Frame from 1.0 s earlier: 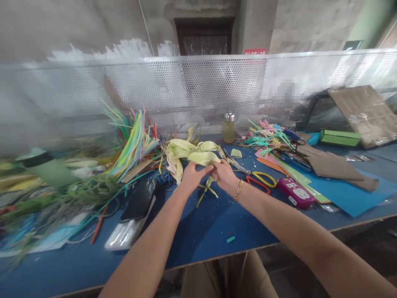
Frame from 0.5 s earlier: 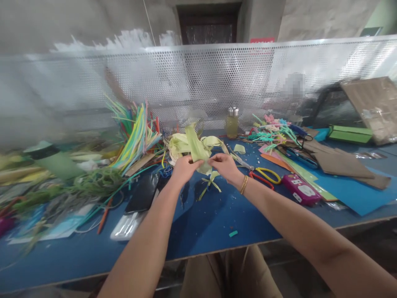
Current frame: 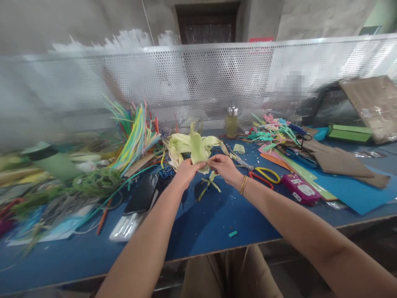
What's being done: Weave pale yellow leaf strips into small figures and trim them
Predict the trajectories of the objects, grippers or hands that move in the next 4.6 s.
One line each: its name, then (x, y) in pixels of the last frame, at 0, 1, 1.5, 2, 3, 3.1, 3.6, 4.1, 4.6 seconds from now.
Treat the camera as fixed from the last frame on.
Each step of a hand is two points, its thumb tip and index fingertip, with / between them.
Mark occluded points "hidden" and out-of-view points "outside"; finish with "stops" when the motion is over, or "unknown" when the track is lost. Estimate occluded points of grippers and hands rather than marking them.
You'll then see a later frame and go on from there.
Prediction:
pale yellow-green leaf strip: (198, 150) (194, 171) (203, 153) (196, 155) (213, 152) (210, 154) (211, 154) (221, 143) (216, 146)
right hand: (207, 163)/(209, 164) (209, 168)/(208, 170) (248, 142)/(246, 145) (250, 149)/(249, 149) (212, 159)/(219, 164) (210, 161)/(216, 166) (210, 165)/(211, 167) (229, 152)/(231, 154) (214, 162)/(217, 163)

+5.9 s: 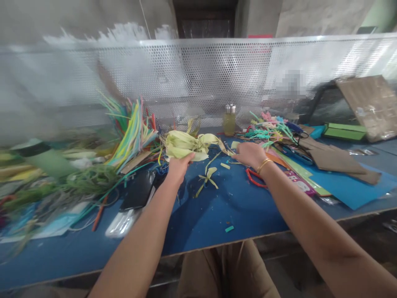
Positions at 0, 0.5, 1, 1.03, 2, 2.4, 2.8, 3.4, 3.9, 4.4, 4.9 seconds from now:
pale yellow-green leaf strip: (188, 154) (186, 153) (184, 151) (184, 151) (189, 154) (189, 154) (188, 154) (196, 156) (198, 149) (212, 146) (210, 152)
scissors with red and yellow handles: (253, 172) (248, 169) (253, 167) (254, 167) (218, 179) (221, 179) (225, 171) (246, 166) (255, 166) stops
right hand: (232, 158)/(237, 158) (257, 178)/(255, 168) (253, 169)/(251, 171) (252, 167)/(249, 172) (206, 178)/(213, 173) (207, 176)/(214, 175) (212, 173)/(215, 173) (239, 166)/(243, 162) (208, 164)/(210, 165) (214, 162)/(217, 164) (214, 162)/(218, 166)

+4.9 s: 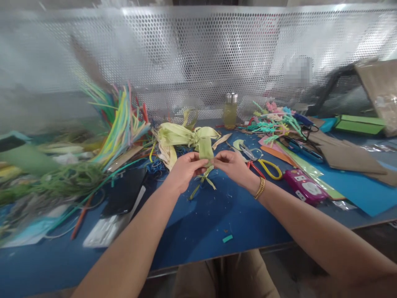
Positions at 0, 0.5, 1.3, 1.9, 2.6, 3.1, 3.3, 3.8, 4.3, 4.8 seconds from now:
pale yellow-green leaf strip: (206, 150) (198, 168) (206, 179) (197, 174) (190, 169) (199, 154) (208, 170) (215, 174) (219, 160) (204, 176)
right hand: (211, 163)/(216, 166) (212, 165)/(216, 164) (209, 167)/(212, 164) (212, 165)/(212, 160) (209, 167)/(208, 167) (209, 171)/(210, 171) (213, 168)/(213, 169) (214, 170)/(217, 171) (214, 167)/(216, 163) (212, 165)/(216, 159)

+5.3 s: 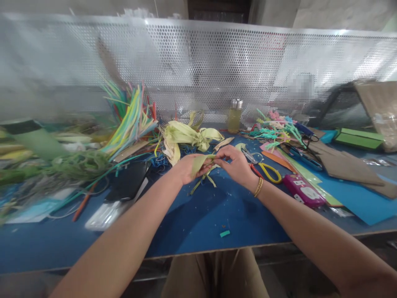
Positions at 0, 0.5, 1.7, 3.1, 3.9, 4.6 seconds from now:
pale yellow-green leaf strip: (200, 163) (217, 148) (217, 141) (222, 141) (218, 143) (222, 141)
left hand: (213, 162)/(212, 158) (217, 161)/(213, 160) (217, 156)/(213, 155) (220, 156)/(214, 152) stops
right hand: (216, 160)/(216, 161) (218, 161)/(221, 164) (216, 156)/(219, 158) (219, 154)/(222, 156) stops

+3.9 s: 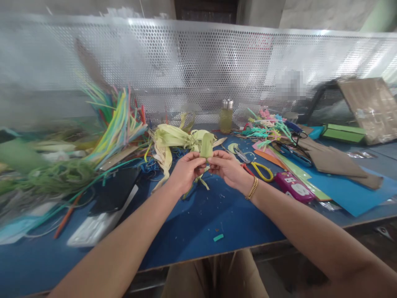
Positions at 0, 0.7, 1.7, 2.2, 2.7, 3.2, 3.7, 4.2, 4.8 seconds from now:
pale yellow-green leaf strip: (207, 147) (210, 144) (190, 139) (190, 137) (200, 135) (205, 140) (204, 143) (202, 145) (195, 151)
scissors with red and yellow handles: (251, 166) (251, 166) (246, 168) (254, 163) (227, 172) (220, 169) (220, 170) (221, 171) (240, 161)
left hand: (209, 161)/(203, 159) (210, 160)/(204, 159) (187, 151)/(183, 152) (187, 151)/(183, 151) (194, 151)/(190, 152) (197, 154)/(196, 155) (196, 154)/(196, 155) (195, 156)/(194, 155) (196, 153)/(193, 154)
right hand: (208, 160)/(212, 159) (208, 159)/(212, 159) (254, 175)/(252, 166) (246, 172)/(244, 165) (215, 177)/(219, 169) (208, 174)/(212, 171) (209, 175)/(212, 171) (209, 179)/(212, 173) (234, 163)/(242, 156)

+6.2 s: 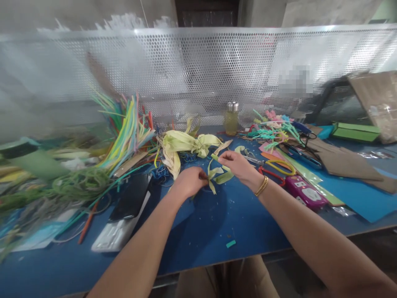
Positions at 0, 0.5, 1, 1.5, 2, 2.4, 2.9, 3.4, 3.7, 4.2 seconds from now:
pale yellow-green leaf strip: (216, 157) (217, 161) (214, 163) (215, 162) (214, 164) (216, 165) (217, 165) stops
small woven leaf figure: (209, 179) (214, 165) (213, 163) (216, 163) (214, 167) (219, 167) (220, 168) (221, 168) (221, 173) (222, 177)
left hand: (208, 182)/(207, 179) (217, 173)/(211, 167) (217, 169)/(214, 170) (220, 166)/(217, 167) (220, 166)/(213, 167) (223, 169)/(218, 168) (224, 170)/(217, 168) (224, 171)/(219, 169) (222, 166)/(219, 167) (221, 168)/(216, 170)
right hand: (218, 160)/(220, 162) (216, 162)/(217, 163) (217, 163)/(217, 166) (219, 163)/(222, 167) (218, 163)/(219, 165) (218, 163)/(225, 168) stops

